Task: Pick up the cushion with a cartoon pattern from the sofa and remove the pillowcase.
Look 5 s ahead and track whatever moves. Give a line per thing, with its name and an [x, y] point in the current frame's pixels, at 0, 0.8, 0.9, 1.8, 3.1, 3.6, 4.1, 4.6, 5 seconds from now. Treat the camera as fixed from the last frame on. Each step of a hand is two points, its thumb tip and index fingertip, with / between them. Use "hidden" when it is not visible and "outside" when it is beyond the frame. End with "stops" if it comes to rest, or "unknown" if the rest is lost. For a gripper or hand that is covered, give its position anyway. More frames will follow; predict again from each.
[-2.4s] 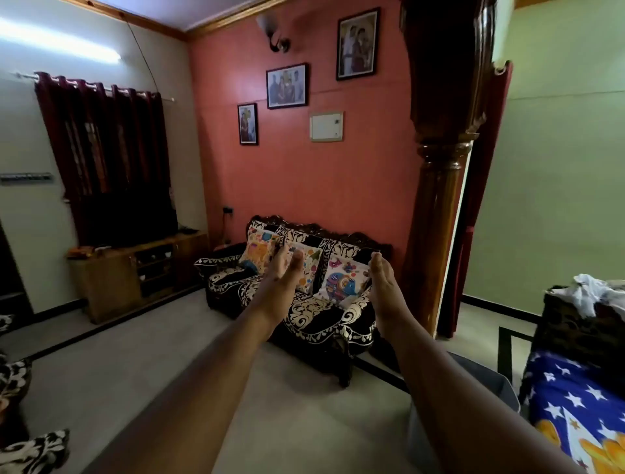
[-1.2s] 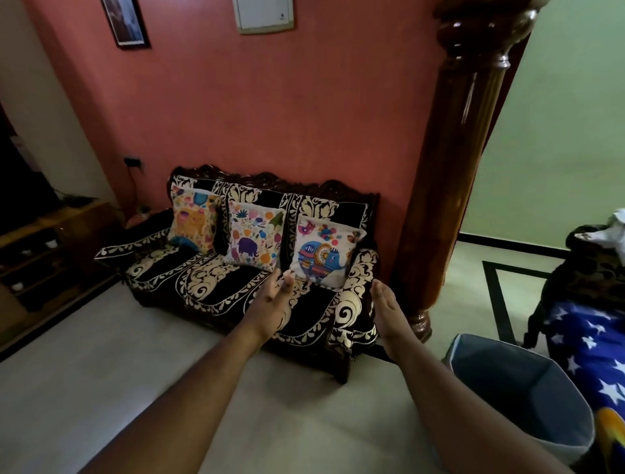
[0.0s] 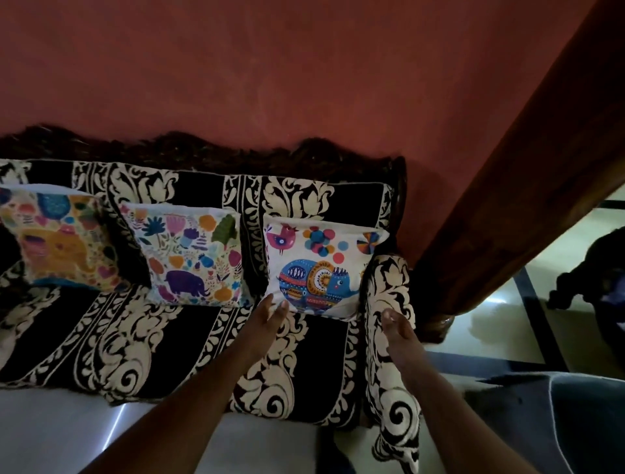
blue elephant cartoon pillowcase: [318, 269] [321, 264] [321, 265] [306, 299] [287, 309] [275, 289] [283, 308] [284, 328] [280, 329]
white cushion insert: hidden hidden hidden hidden [317, 309] [306, 294] [306, 301] [303, 309] [297, 301]
left hand: [287, 294]/[275, 293] [288, 259]/[278, 251] [288, 258]/[276, 250] [287, 262]/[272, 271] [309, 347]/[285, 335] [302, 330]/[308, 317] [305, 336]/[305, 338] [266, 279]/[252, 273] [268, 282]/[260, 271]
right hand: [383, 311]/[382, 310] [348, 253]/[365, 256] [347, 253]/[362, 256] [328, 320]/[335, 324] [332, 300]/[338, 303] [311, 286]/[315, 292] [311, 305]/[322, 300] [310, 329]/[317, 308] [298, 318]/[307, 291]

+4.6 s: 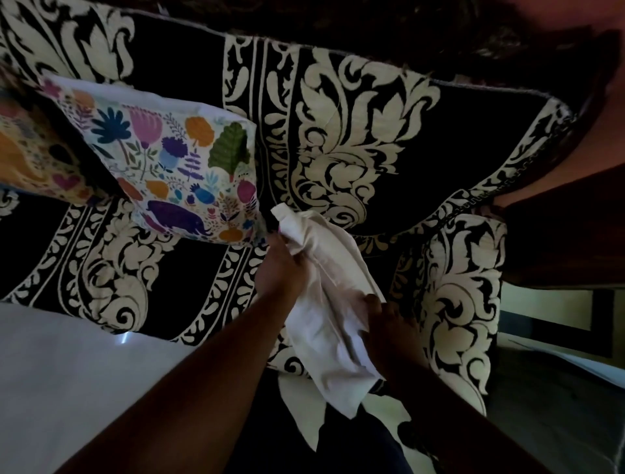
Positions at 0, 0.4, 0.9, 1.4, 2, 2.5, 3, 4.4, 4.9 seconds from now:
blue elephant cartoon pillowcase: [317, 313] [311, 312] [319, 315] [309, 313] [307, 251] [262, 245] [278, 262] [371, 323] [366, 357]
white cushion insert: [350, 298] [343, 288] [328, 248] [348, 271] [398, 184] [435, 189] [515, 185] [485, 149] [486, 140]
left hand: [299, 251]/[277, 236] [302, 253]/[289, 230] [289, 220]/[281, 221] [271, 210]/[272, 221] [122, 130]/[141, 162] [12, 134]/[47, 151] [39, 123]/[72, 152] outside [270, 60]/outside
right hand: [358, 332]/[371, 299] [344, 318]/[360, 273] [320, 262]/[338, 234] [350, 268]/[354, 245] [381, 241]/[407, 152] [404, 219]/[432, 192] [622, 121]/outside outside outside

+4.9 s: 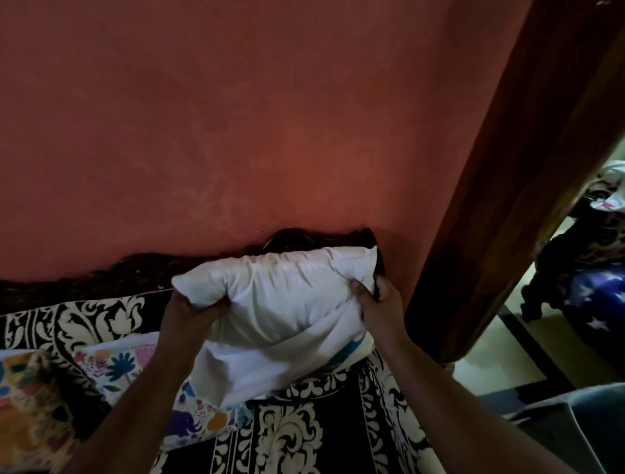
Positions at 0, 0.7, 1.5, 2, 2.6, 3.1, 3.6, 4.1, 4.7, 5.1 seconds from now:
blue elephant cartoon pillowcase: [283, 369] [318, 370] [339, 337] [315, 371] [330, 369] [295, 405] [286, 386] [260, 397] [273, 387] [269, 393]
white cushion insert: [283, 298] [272, 355] [268, 349] [263, 349] [275, 342] [274, 339] [298, 308] [306, 341] [348, 334] [359, 328]
left hand: [234, 302]/[214, 280] [287, 287]/[278, 280] [262, 303]/[260, 299] [244, 299]/[242, 293] [238, 309]/[239, 307] [280, 296]/[263, 261] [224, 296]/[218, 294] [219, 280]/[205, 259] [218, 306]/[219, 325] [200, 331]/[202, 344]
right hand: [355, 281]/[357, 285] [319, 287]/[318, 274] [400, 286]/[399, 290] [335, 305]/[336, 286] [359, 293]/[356, 290] [295, 298]/[304, 271] [337, 287]/[363, 247] [286, 304]/[297, 291] [339, 294]/[344, 265] [376, 283]/[390, 260]

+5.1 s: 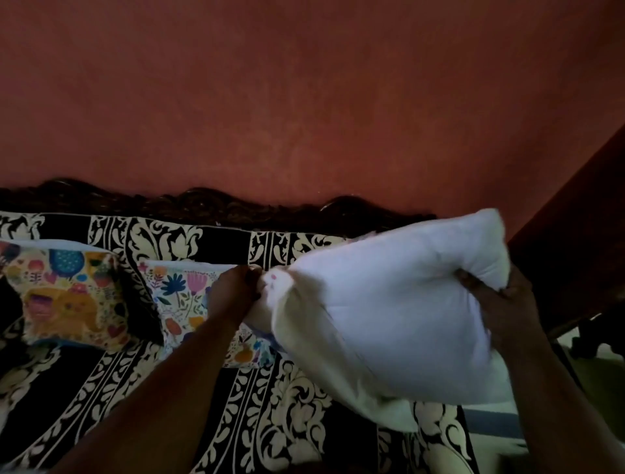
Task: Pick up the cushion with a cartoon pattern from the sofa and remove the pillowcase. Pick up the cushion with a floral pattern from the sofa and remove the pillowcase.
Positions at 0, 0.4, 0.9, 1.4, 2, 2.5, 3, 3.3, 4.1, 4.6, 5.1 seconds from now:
blue elephant cartoon pillowcase: [308, 347] [293, 339] [309, 359] [351, 413] outside outside outside outside outside outside hidden
white cushion insert: [405, 313] [401, 338] [373, 372] [373, 351] stops
left hand: [256, 273]/[255, 285] [281, 285]/[277, 291] [277, 321]/[275, 335] [347, 405]/[331, 371] [370, 425]/[379, 407] outside outside outside outside outside outside
right hand: [457, 272]/[474, 253] [411, 303]/[425, 300] [387, 326]/[396, 318] [368, 380]/[364, 364] outside outside outside outside outside outside outside

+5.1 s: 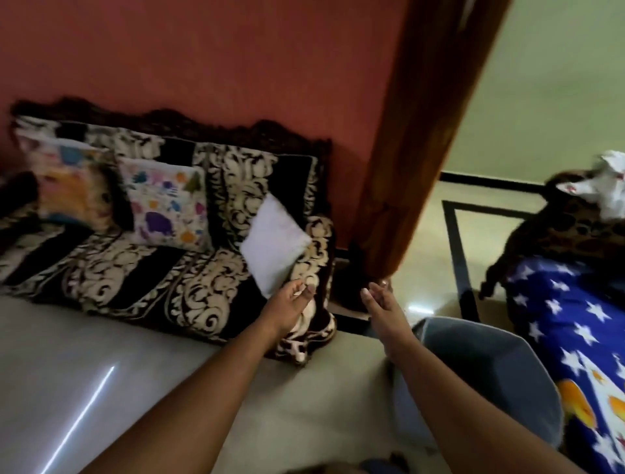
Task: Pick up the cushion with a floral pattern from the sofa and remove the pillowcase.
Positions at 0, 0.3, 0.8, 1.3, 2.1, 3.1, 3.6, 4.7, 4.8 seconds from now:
floral pillowcase: [166, 205] [166, 205] [166, 205] [166, 205] [169, 201] [145, 213] [144, 227] [128, 243] [132, 242]
left hand: [315, 289]/[308, 287] [191, 277]/[192, 275] [114, 230]/[114, 235] [78, 208]/[85, 217] [116, 181]/[118, 191] [139, 196]/[139, 200] [120, 210]/[125, 210] [83, 241]/[82, 233] [86, 237]/[81, 234]
right hand: [361, 292]/[366, 285] [249, 267]/[260, 260] [185, 229]/[197, 228] [147, 219]/[166, 220] [176, 187]/[191, 192] [134, 197]/[136, 200] [136, 213]/[148, 215] [100, 213]/[97, 207] [100, 211]/[103, 208]

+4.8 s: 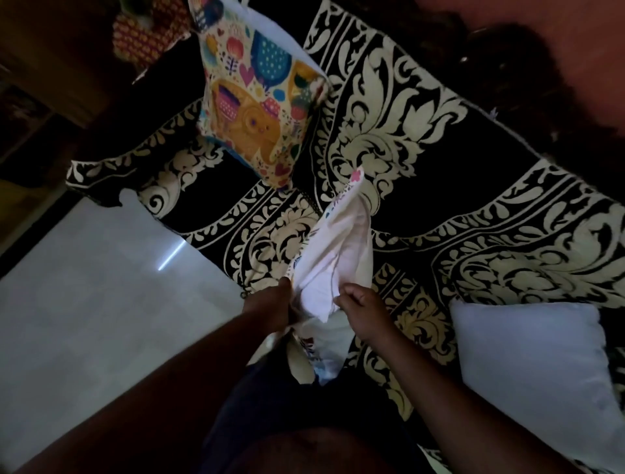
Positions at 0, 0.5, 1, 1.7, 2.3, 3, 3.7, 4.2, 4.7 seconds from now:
floral pillowcase: [324, 269] [356, 261] [378, 290] [334, 328] [314, 345] [349, 331] [325, 350] [353, 391] [394, 370]
white cushion insert: [318, 295] [367, 270] [421, 301] [341, 370] outside [472, 445] outside outside outside
left hand: [294, 316]/[282, 286] [359, 304]/[352, 250] [401, 310]/[405, 296] [287, 364]/[305, 340] [428, 362]/[375, 362] outside [421, 296]/[402, 316] [410, 358]/[423, 366] [526, 449]/[430, 424]
right hand: [334, 299]/[346, 310] [384, 270]/[384, 277] [441, 264]/[430, 304] [372, 364]/[377, 394] outside outside outside outside outside

